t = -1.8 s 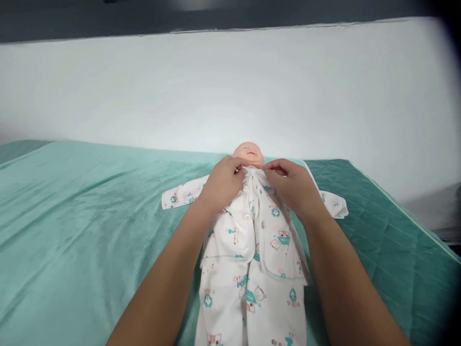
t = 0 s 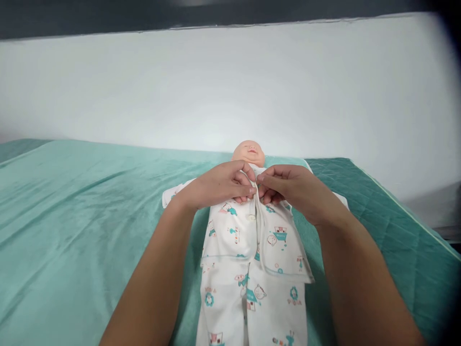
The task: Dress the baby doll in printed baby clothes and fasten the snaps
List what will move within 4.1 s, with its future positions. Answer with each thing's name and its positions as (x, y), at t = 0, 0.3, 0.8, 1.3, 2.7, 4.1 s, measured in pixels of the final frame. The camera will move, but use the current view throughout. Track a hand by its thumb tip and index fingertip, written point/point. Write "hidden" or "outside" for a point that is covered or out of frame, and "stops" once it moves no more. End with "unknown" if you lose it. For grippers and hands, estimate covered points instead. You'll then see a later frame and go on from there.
left hand: (258, 190)/(256, 185) (260, 190)/(257, 182) (251, 193)/(254, 181) (248, 196)/(253, 188) (248, 223)/(244, 227) (251, 228)/(244, 236)
right hand: (259, 177)/(263, 190) (258, 175)/(260, 185) (260, 192)/(259, 188) (260, 196)/(256, 190) (256, 228)/(283, 233) (260, 217)/(261, 238)

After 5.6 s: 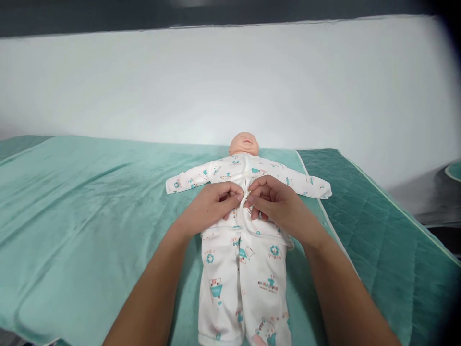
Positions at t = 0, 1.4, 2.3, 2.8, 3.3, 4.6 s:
left hand: (242, 197)/(243, 205) (247, 196)/(246, 198) (240, 202)/(246, 202) (239, 201)/(245, 200) (239, 205)/(243, 194) (227, 178)/(225, 194)
right hand: (251, 199)/(248, 192) (251, 196)/(250, 193) (250, 194)/(252, 193) (249, 194)/(250, 193) (247, 196)/(247, 194) (268, 181)/(265, 177)

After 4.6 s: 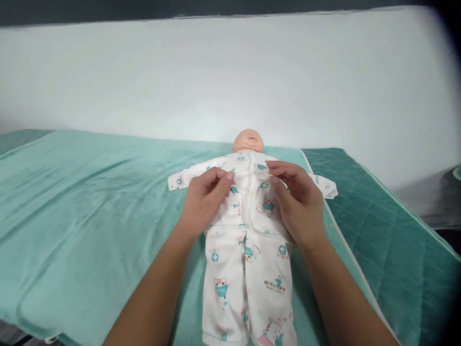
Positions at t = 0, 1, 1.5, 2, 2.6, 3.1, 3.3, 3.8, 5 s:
left hand: (233, 174)/(230, 191) (248, 208)/(220, 220) (245, 239)/(238, 230) (246, 234)/(239, 237) (244, 214)/(237, 219) (231, 194)/(223, 207) (234, 210)/(221, 223) (188, 177)/(189, 173) (170, 189)/(175, 174)
right hand: (276, 179)/(272, 175) (257, 186)/(257, 166) (257, 187)/(256, 165) (255, 188)/(257, 167) (262, 184)/(252, 180) (260, 185)/(252, 180) (258, 185)/(252, 180) (294, 174)/(290, 164) (336, 201)/(338, 189)

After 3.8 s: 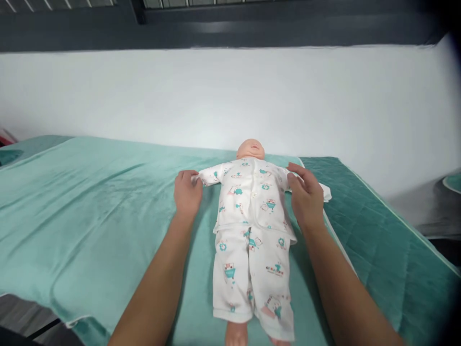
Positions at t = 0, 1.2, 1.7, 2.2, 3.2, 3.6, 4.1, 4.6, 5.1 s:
left hand: (199, 179)/(200, 176) (181, 190)/(186, 177) (183, 189)/(184, 177) (185, 188)/(185, 176) (178, 189)/(182, 179) (177, 188)/(180, 183) stops
right hand: (292, 177)/(288, 169) (331, 202)/(332, 193) (317, 201)/(322, 192) (315, 200)/(320, 192) (318, 205)/(324, 194) (314, 238)/(310, 218) outside/(289, 313) (281, 327)/(283, 308) outside/(300, 329)

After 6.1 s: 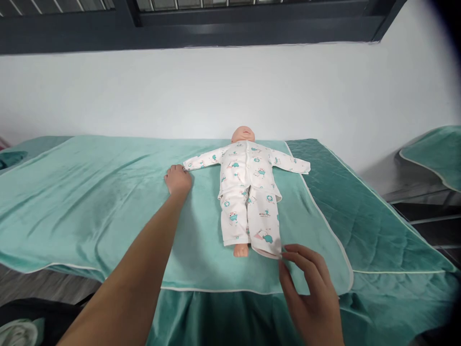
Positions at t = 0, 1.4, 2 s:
left hand: (184, 171)/(184, 169) (222, 259)/(225, 257) (226, 165)/(223, 167)
right hand: (285, 266)/(283, 254) (261, 258)/(252, 256) (268, 161)/(266, 170)

